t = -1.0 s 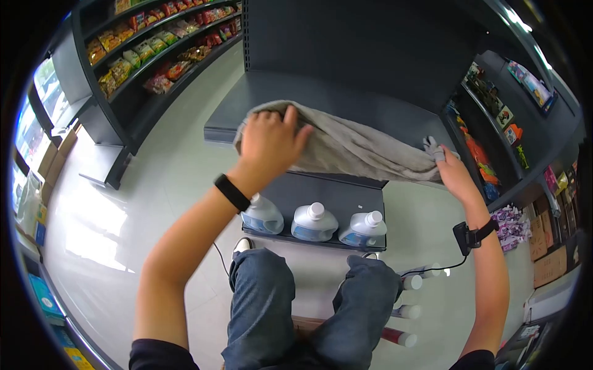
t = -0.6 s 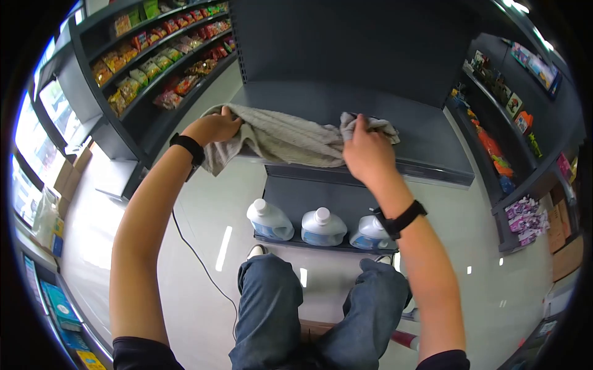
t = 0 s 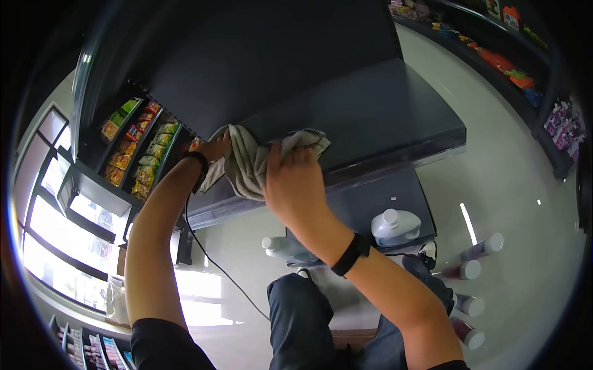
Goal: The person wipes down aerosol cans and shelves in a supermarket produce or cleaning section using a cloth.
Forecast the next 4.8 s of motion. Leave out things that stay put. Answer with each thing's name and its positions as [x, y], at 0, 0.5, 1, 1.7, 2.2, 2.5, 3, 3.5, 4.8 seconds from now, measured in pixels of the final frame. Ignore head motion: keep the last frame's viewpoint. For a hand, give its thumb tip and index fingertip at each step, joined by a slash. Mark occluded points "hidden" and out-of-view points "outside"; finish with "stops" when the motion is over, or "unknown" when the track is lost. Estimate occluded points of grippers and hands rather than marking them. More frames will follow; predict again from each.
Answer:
gray cleaning cloth: [248, 162] [282, 161] [253, 166] [248, 171] [263, 166] [262, 170] [283, 157] [283, 157] [268, 144]
left hand: [222, 150]/[230, 137] [283, 144]/[284, 131] [220, 205]/[216, 195] [205, 196]/[205, 190] [209, 190]/[207, 179] [201, 192]/[204, 183] [221, 185]/[222, 175] [224, 184]/[225, 174] [236, 189]/[238, 189]
right hand: [274, 176]/[283, 142] [286, 177]/[295, 150] [332, 138]/[342, 118] [327, 148]/[331, 116] [320, 147]/[332, 115] [324, 144]/[335, 118] [374, 117]/[386, 99] [392, 111]/[398, 88] [284, 110]/[286, 107]

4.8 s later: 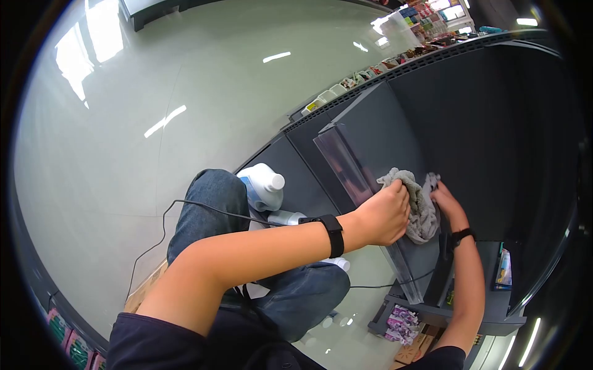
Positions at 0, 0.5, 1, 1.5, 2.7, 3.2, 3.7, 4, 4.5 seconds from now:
gray cleaning cloth: [420, 211] [414, 162] [409, 152] [416, 208] [413, 220] [408, 203] [415, 244] [425, 263] [447, 299]
left hand: [404, 222]/[393, 205] [404, 222]/[395, 201] [398, 220]/[393, 203] [404, 218]/[397, 206] [405, 225]/[413, 209] [384, 143]/[382, 130] [409, 205]/[412, 195] [417, 257]/[423, 251] [461, 274]/[462, 263]
right hand: [430, 195]/[426, 183] [395, 120]/[396, 95] [389, 105]/[390, 89] [429, 208]/[436, 200] [436, 222]/[435, 223] [419, 243]/[426, 228] [422, 269]/[429, 258] [430, 278]/[440, 272] [459, 310]/[465, 300]

